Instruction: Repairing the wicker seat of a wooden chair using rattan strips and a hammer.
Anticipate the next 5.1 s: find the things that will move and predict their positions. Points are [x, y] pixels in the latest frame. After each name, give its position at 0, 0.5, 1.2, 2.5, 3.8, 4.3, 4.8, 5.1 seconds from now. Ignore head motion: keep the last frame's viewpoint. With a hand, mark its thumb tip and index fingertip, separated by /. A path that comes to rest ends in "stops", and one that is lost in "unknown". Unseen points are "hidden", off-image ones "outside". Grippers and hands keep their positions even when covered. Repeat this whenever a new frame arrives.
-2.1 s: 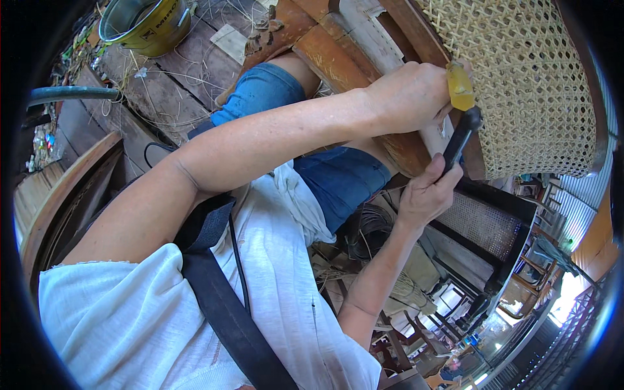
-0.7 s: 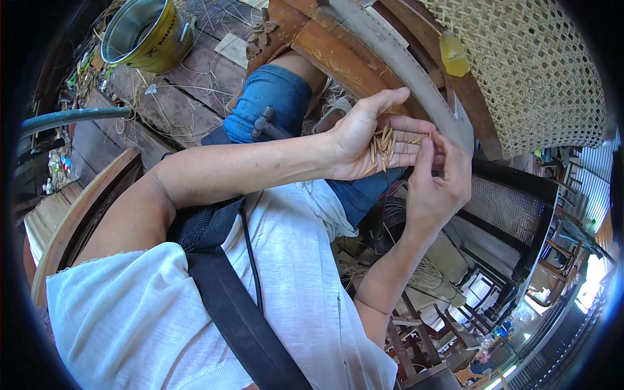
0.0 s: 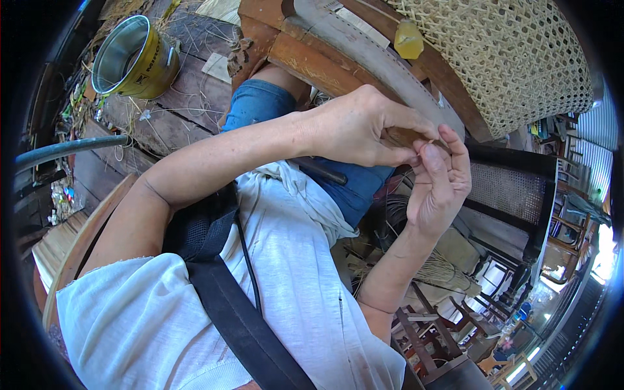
black hammer: [310, 166] [310, 166] [310, 166] [310, 166] [468, 113] [491, 103] [451, 103] [354, 155]
thin rattan strip: [375, 9] [375, 9] [375, 9] [336, 38] [343, 33] [340, 33] [341, 33] [329, 21]
left hand: [413, 155]/[434, 133] [409, 151]/[429, 131] [421, 91]/[430, 70] [424, 40]/[414, 40] [422, 40]/[417, 38] [419, 35]/[416, 37] [415, 39]/[415, 39] [397, 31]/[399, 20]
right hand: [433, 149]/[444, 127] [431, 151]/[437, 126] [444, 79]/[443, 79] [436, 56]/[444, 46] [447, 137]/[449, 130] [463, 136]/[459, 134] [441, 126]/[450, 124] [350, 162]/[365, 155]

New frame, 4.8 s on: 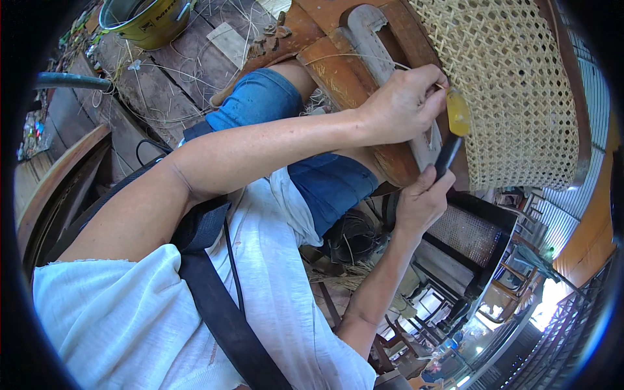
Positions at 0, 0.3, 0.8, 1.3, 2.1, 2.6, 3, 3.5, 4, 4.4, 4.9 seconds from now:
black hammer: [448, 156] [345, 174] [290, 163] stops
yellow-handled awl: [457, 113] [457, 113] [457, 113] [469, 117] [489, 97] [496, 104] [503, 112] [484, 97] [479, 89] [474, 82] [468, 74]
thin rattan strip: [371, 56] [373, 42] [407, 48] [401, 45] [390, 41] stops
left hand: [443, 95]/[441, 93] [434, 85]/[438, 75] [379, 7]/[381, 26] outside/[357, 15] outside outside outside outside outside outside outside
right hand: [431, 171]/[439, 172] [337, 179]/[352, 175] [404, 139]/[463, 140] [447, 99]/[468, 105] [568, 151]/[538, 124] [501, 98]/[456, 103] [566, 168]/[519, 173] [572, 161]/[530, 154] [435, 73]/[435, 101] [456, 73]/[439, 97] [561, 147]/[518, 130]

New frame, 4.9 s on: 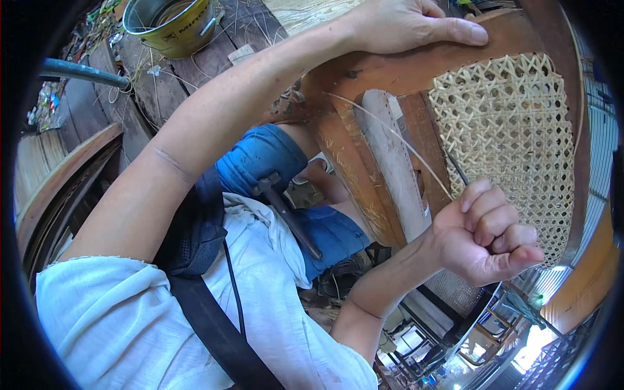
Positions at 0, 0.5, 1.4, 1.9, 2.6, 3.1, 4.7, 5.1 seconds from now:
yellow-handled awl: [467, 183] [468, 183] [469, 181] [458, 216] [462, 166] [462, 140] [422, 182] [466, 101]
left hand: [487, 33]/[443, 50] [489, 34]/[450, 52] [482, 35]/[438, 47] [484, 35]/[441, 50] [490, 31]/[446, 51] [484, 54]/[445, 48] stops
right hand: [536, 265]/[499, 244] [449, 209]/[433, 215] [551, 248]/[503, 250] [423, 167]/[424, 170] [483, 172]/[450, 199] [563, 204]/[514, 205] [404, 143]/[426, 145] [583, 150]/[528, 171]

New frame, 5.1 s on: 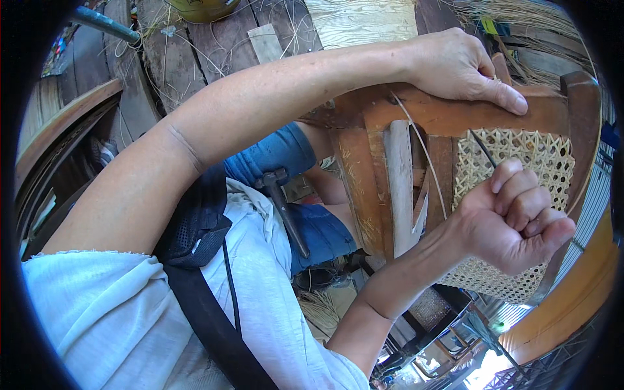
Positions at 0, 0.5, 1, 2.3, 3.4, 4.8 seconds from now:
yellow-handled awl: [495, 167] [455, 186] [470, 177] stops
left hand: [518, 121]/[484, 96] [509, 107]/[465, 89] [368, 194]/[345, 218] [387, 209]/[380, 231] [374, 240]/[355, 249] [361, 284]/[368, 277]
right hand: [572, 235]/[524, 237] [450, 114]/[453, 128] [337, 279]/[347, 274] [368, 250]/[370, 242] [372, 266]/[372, 262] [373, 278]/[377, 273]

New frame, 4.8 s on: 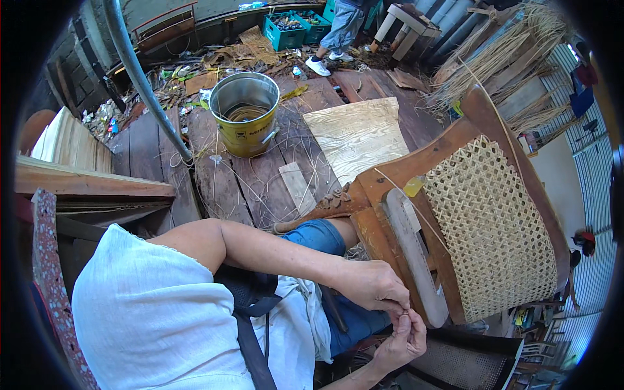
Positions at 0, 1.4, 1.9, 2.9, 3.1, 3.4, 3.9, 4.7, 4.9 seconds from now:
black hammer: [331, 307] [331, 307] [331, 307] [319, 277] [389, 292] [457, 294] [334, 279] [329, 287] [329, 287]
left hand: [397, 312]/[401, 305] [449, 229]/[448, 222] [448, 233]/[444, 226] [452, 230]/[444, 221] [452, 230]/[443, 222] [452, 231]/[444, 222] [447, 241]/[437, 253] [409, 248]/[424, 275] [420, 256]/[424, 269]
right hand: [408, 315]/[410, 310] [456, 244]/[460, 244] [455, 246]/[457, 244] [309, 286]/[325, 276] [372, 293]/[383, 287] [441, 282]/[445, 284] [328, 282]/[342, 277] [421, 280]/[425, 282] [433, 284]/[439, 281]

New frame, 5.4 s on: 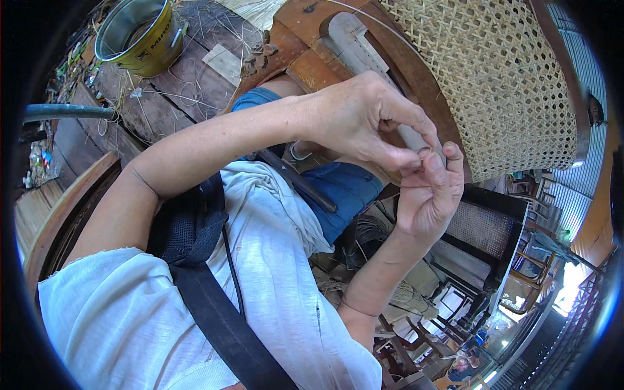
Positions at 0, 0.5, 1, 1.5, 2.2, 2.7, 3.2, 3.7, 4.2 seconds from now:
black hammer: [295, 179] [295, 179] [295, 179] [295, 179] [279, 165] [461, 154] [437, 111] [291, 183] [300, 198]
bunch of small wooden pegs: hidden hidden hidden hidden hidden hidden hidden [331, 139] [346, 148]
left hand: [412, 161]/[433, 144] [411, 127]/[422, 119] [425, 76]/[428, 63] [431, 64]/[422, 56] [431, 60]/[419, 50] [431, 62]/[418, 52] [434, 70]/[423, 55] [356, 109]/[371, 127] [366, 117]/[389, 136]
right hand: [433, 161]/[447, 144] [427, 131]/[429, 123] [447, 90]/[449, 88] [441, 83]/[445, 82] [279, 177]/[291, 158] [436, 144]/[436, 131] [422, 111]/[428, 124] [281, 176]/[295, 166] [360, 154]/[368, 147]

